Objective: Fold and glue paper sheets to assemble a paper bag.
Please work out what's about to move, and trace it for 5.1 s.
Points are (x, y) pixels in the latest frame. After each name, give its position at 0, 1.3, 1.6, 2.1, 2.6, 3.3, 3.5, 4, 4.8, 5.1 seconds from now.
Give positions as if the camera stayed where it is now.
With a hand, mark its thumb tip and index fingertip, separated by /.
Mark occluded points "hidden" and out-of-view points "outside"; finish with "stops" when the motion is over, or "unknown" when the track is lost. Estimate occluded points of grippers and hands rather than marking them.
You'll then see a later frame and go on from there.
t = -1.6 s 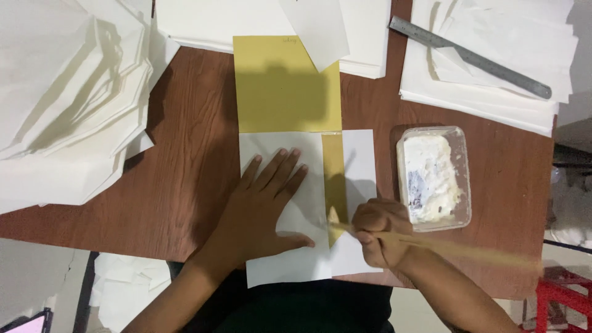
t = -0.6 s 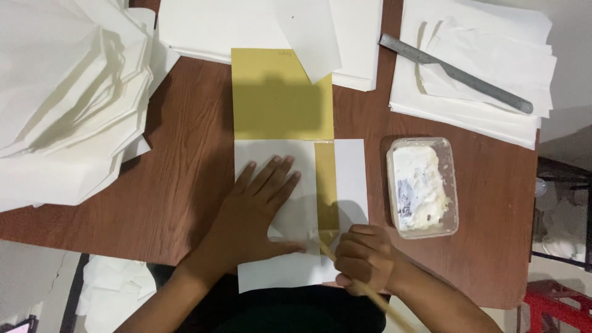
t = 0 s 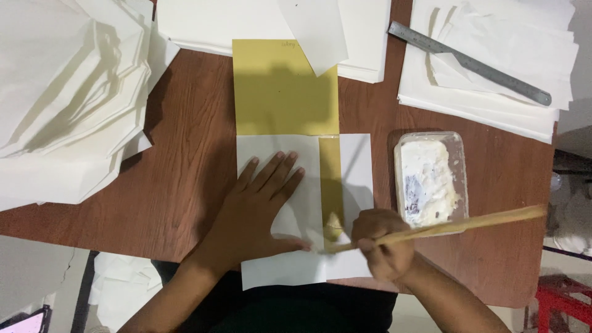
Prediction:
wooden glue brush: (433, 230) outside outside (448, 324) (421, 328) outside outside outside (433, 286) (437, 281)
left hand: (312, 248)/(303, 169) (299, 242)/(297, 175) (300, 241)/(299, 175) (301, 244)/(299, 174) (303, 241)/(299, 174) (303, 240)/(298, 176) (302, 241)/(298, 176) (302, 246)/(299, 179) (294, 149)/(311, 148) (309, 155)/(312, 134)
right hand: (359, 237)/(365, 250) (351, 297)/(349, 288) (350, 289)/(350, 282) (372, 300)/(358, 293) (364, 284)/(356, 280) (366, 308)/(366, 293) (356, 311)/(355, 302) (395, 331)/(389, 323) (409, 257)/(405, 251) (414, 254)/(411, 249)

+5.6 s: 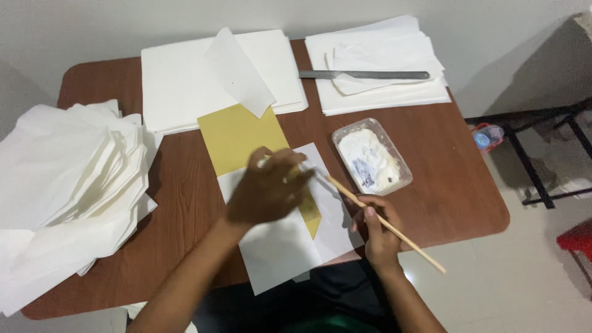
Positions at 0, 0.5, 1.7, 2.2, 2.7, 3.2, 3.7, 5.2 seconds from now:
wooden glue brush: (379, 218) (365, 195) (375, 150) stops
white paper sheet folded into a bag: (289, 222) (289, 222) (289, 222) (289, 222) (282, 214) (281, 218) stops
left hand: (300, 183)/(310, 172) (309, 160)/(321, 167) (286, 156)/(292, 144) (264, 220)/(260, 169) (267, 220)/(259, 173) (265, 187)/(262, 163) (269, 187)/(265, 162) (270, 189)/(265, 164)
right hand: (370, 205)/(358, 199) (409, 210)/(403, 207) (432, 225)/(428, 233) (321, 195)/(334, 171) (304, 176)/(324, 154) (289, 169)/(297, 171) (283, 166)/(288, 170) (276, 176)/(284, 179)

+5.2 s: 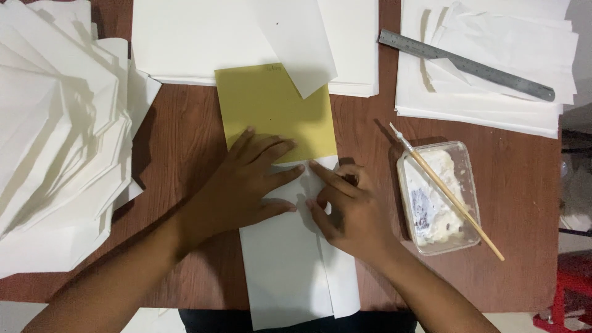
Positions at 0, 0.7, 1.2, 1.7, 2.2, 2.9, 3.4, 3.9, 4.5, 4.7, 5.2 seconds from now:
white paper sheet folded into a bag: (296, 242) (295, 234) (296, 233) (296, 232) (289, 240) (292, 237) (292, 237) (289, 237) (286, 230) (285, 233) (280, 234)
yellow cardboard template: (277, 116) (280, 125) (283, 130) (280, 129) (272, 122) (276, 115) (276, 115) (278, 129) (279, 127) (281, 129) (274, 142)
left hand: (296, 208)/(298, 172) (303, 249)/(320, 186) (318, 279)/(335, 215) (316, 282)/(330, 211) (302, 216)/(304, 172) (297, 198)/(298, 169) (295, 217)/(275, 205) outside/(278, 321) (254, 312)/(276, 306) (250, 321)/(279, 298) (268, 305)/(286, 274)
right hand: (311, 200)/(320, 207) (347, 303)/(354, 278) (349, 320)/(349, 308) (340, 308)/(340, 309) (339, 306)/(333, 296) outside/(313, 278) outside/(356, 304) (347, 320)/(345, 297) (350, 316)/(345, 289) (351, 306)/(341, 282) (331, 291)/(330, 282)

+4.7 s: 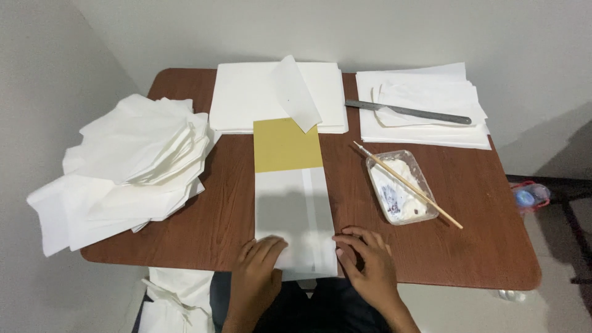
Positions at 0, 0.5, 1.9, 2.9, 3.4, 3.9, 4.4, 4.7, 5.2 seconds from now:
yellow cardboard template: (288, 148) (284, 155) (279, 155) stops
left hand: (266, 270)/(286, 244) (278, 252)/(290, 229) (290, 207)/(285, 214) (283, 225)/(287, 212) (285, 226)/(287, 212) (280, 226)/(276, 223) (279, 225)/(274, 226) (275, 223)/(277, 221) (279, 223)/(281, 222)
right hand: (338, 251)/(332, 240) (322, 238)/(321, 234) (300, 212)/(312, 212) (302, 212)/(299, 211) (304, 216)/(299, 205) (306, 222)/(302, 210) (311, 217)/(312, 214) stops

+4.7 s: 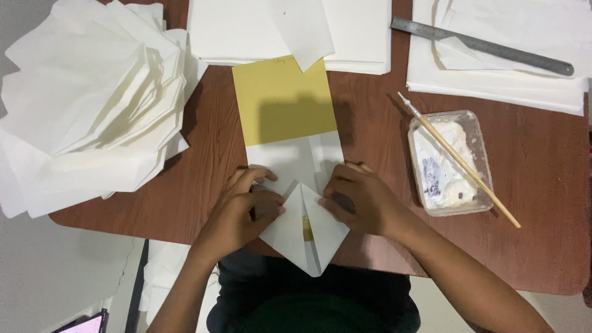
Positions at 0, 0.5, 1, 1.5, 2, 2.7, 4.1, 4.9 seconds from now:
white paper sheet folded into a bag: (302, 194) (300, 195) (299, 196) (298, 194) (298, 197) (292, 195) (297, 208) (305, 206)
yellow cardboard template: (285, 105) (285, 105) (285, 105) (285, 105) (285, 105) (285, 105) (298, 108) (298, 109)
left hand: (278, 208)/(280, 205) (283, 204)/(285, 203) (278, 200)/(281, 202) (277, 216)/(282, 210) (279, 212)/(281, 212) (267, 206)/(272, 214) (273, 241)/(272, 239) (284, 242)/(289, 219)
right hand: (322, 201)/(327, 200) (321, 200)/(326, 201) (321, 202)/(325, 202) (326, 201)/(325, 205) (313, 205)/(319, 200) (310, 231)/(297, 216) (311, 222)/(315, 210) (338, 201)/(320, 197)

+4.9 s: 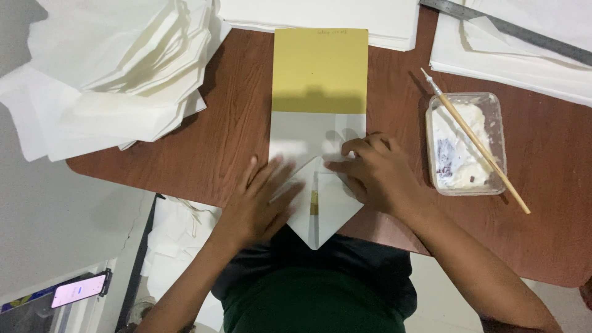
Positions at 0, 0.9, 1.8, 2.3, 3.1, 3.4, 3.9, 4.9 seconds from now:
wooden glue brush: (475, 141) (475, 141) (475, 141) (475, 141) (475, 141) (475, 141) (475, 141) outside
white paper sheet folded into a bag: (316, 176) (321, 177) (320, 175) (321, 177) (317, 183) (313, 190) (307, 125) (307, 125)
yellow cardboard template: (320, 76) (320, 76) (320, 76) (320, 76) (316, 84) (318, 75) (322, 31) (322, 31)
clear plastic tub of glue: (466, 144) (466, 144) (466, 144) (466, 144) (466, 144) (466, 144) (466, 144) (477, 188)
left hand: (293, 207)/(300, 185) (298, 225)/(308, 222) (307, 212)/(304, 207) (307, 212)/(306, 198) (309, 225)/(267, 174) (303, 236)/(258, 189) (291, 233)/(289, 212) (456, 266)/(471, 235)
right hand: (349, 172)/(333, 167) (330, 230)/(325, 226) (328, 210)/(334, 208) (334, 211)/(341, 210) (343, 208)/(372, 179) (348, 226)/(377, 202) (482, 168)/(484, 153) outside

